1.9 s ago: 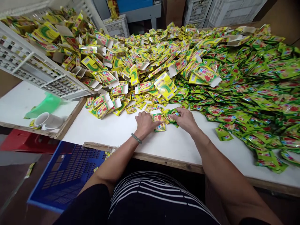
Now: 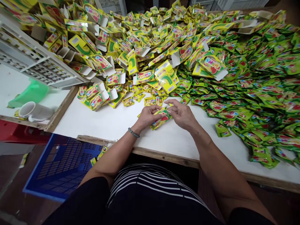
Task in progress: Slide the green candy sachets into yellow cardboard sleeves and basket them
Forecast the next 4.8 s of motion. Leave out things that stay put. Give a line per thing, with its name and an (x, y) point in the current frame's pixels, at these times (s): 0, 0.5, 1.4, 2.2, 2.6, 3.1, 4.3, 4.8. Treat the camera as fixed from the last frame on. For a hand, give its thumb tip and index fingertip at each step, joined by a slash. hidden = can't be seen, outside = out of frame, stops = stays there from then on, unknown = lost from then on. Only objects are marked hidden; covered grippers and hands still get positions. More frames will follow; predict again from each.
yellow candy box: (160, 118) (158, 113) (158, 118) (153, 115) (84, 148) hidden hidden hidden
green candy sachet: hidden (178, 114) (178, 114) (178, 114) (179, 114) (177, 113) (180, 100) (190, 97)
left hand: (168, 117)/(163, 112) (164, 106)/(157, 99) (165, 110)/(156, 104) (157, 105)/(151, 101) (98, 140)/(98, 136) (159, 106)/(156, 107) (177, 103)/(167, 99) (178, 84)/(167, 71)
right hand: (169, 111)/(165, 104) (172, 102)/(173, 98) (161, 109)/(162, 109) (158, 111)/(154, 104) (176, 114)/(182, 110) (175, 112)/(177, 111) (170, 102)/(171, 100) (182, 96)/(182, 97)

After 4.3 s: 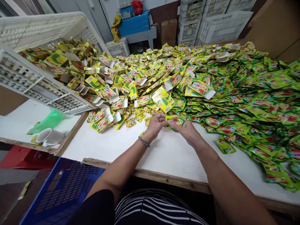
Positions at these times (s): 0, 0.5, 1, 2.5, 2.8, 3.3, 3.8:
yellow candy box: hidden (163, 96) (163, 131) (161, 130) (160, 132) stops
green candy sachet: (175, 121) (184, 117) (182, 118) hidden hidden hidden hidden
left hand: (174, 122)/(166, 119) (175, 105)/(164, 95) (169, 130)/(163, 125) (168, 128)/(162, 123) (166, 129)/(160, 121) (166, 129)/(159, 122) (164, 127)/(157, 121)
right hand: (169, 122)/(170, 119) (180, 115)/(180, 116) (174, 117)/(174, 115) (167, 122)/(167, 122) (164, 125)/(164, 127) (163, 125)/(163, 126) (166, 127)/(162, 125)

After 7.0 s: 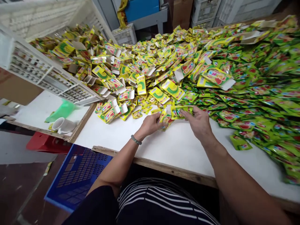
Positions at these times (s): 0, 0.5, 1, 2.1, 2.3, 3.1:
yellow candy box: (165, 119) (167, 123) (168, 128) (165, 121) (164, 124) (165, 127)
green candy sachet: (183, 112) (181, 113) (174, 116) hidden hidden hidden
left hand: (168, 124)/(159, 123) (170, 122)/(166, 124) (177, 127)/(173, 122) (168, 115)/(161, 109) (169, 118)/(163, 110) (169, 118)/(162, 114)
right hand: (179, 111)/(179, 109) (179, 112)/(180, 114) (172, 114)/(173, 114) (169, 118)/(174, 112) (168, 118)/(169, 120) (168, 118)/(168, 118)

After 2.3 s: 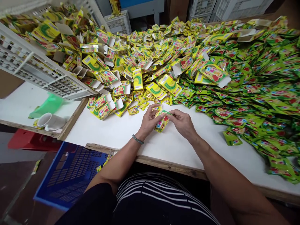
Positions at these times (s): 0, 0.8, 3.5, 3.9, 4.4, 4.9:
yellow candy box: hidden hidden hidden (114, 105) (147, 118) (146, 116)
yellow candy box: hidden hidden hidden (122, 118) (146, 127) (147, 128)
yellow candy box with open flap: hidden hidden (118, 104) (124, 112) (134, 109) (123, 117)
yellow candy box with barcode: hidden hidden hidden hidden (118, 114) (116, 124)

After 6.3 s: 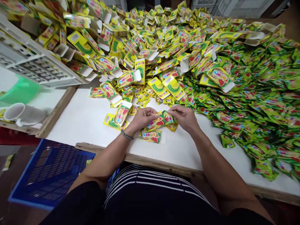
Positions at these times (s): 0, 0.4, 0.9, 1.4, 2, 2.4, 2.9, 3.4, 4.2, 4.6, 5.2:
yellow candy box: (154, 122) (157, 124) (155, 122) (151, 121) (154, 122) (157, 125) (158, 123) (155, 121) (160, 124) (157, 123) (168, 129)
green candy sachet: (167, 117) (170, 113) (167, 115) (159, 113) hidden hidden hidden hidden hidden hidden hidden
small yellow sachet: hidden hidden hidden (168, 120) (170, 114) (168, 114) hidden hidden hidden hidden hidden
left hand: (164, 117)/(158, 117) (164, 116)/(159, 117) (163, 115)/(158, 115) (159, 115)/(154, 113) (161, 115)/(159, 114) (166, 119)/(163, 115) (165, 117)/(161, 112) (165, 116)/(159, 109) (167, 118)/(162, 111) (163, 114)/(159, 109) (165, 127)/(159, 117)
right hand: (169, 111)/(170, 114) (172, 110)/(176, 111) (170, 114)/(173, 114) (166, 118)/(172, 118) (170, 114)/(174, 114) (166, 114)/(167, 115) (165, 113)/(160, 116) (163, 115)/(160, 117) (167, 116)/(167, 116) (167, 117)/(161, 117) (169, 125)/(164, 118)

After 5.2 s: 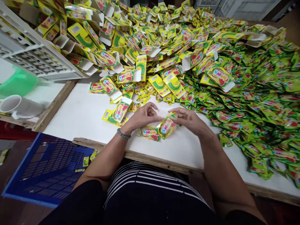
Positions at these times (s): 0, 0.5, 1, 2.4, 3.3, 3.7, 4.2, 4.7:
yellow candy box: (167, 126) (169, 149) stops
yellow candy box: (150, 133) (154, 115) (158, 118) (159, 120) (159, 121) (159, 120) (161, 117) (157, 119)
left hand: (165, 124)/(158, 114) (159, 120)/(151, 116) (165, 119)/(162, 114) (166, 116)/(164, 108) (166, 117)/(164, 112) (165, 116)/(164, 111) (167, 116)/(164, 109) (164, 111)/(161, 104)
right hand: (168, 122)/(164, 115) (171, 117)/(177, 115) (173, 110)/(173, 109) (179, 106)/(177, 108) (170, 111)/(172, 107) (168, 113)/(171, 107) (170, 110)/(167, 110) (164, 111)/(158, 113)

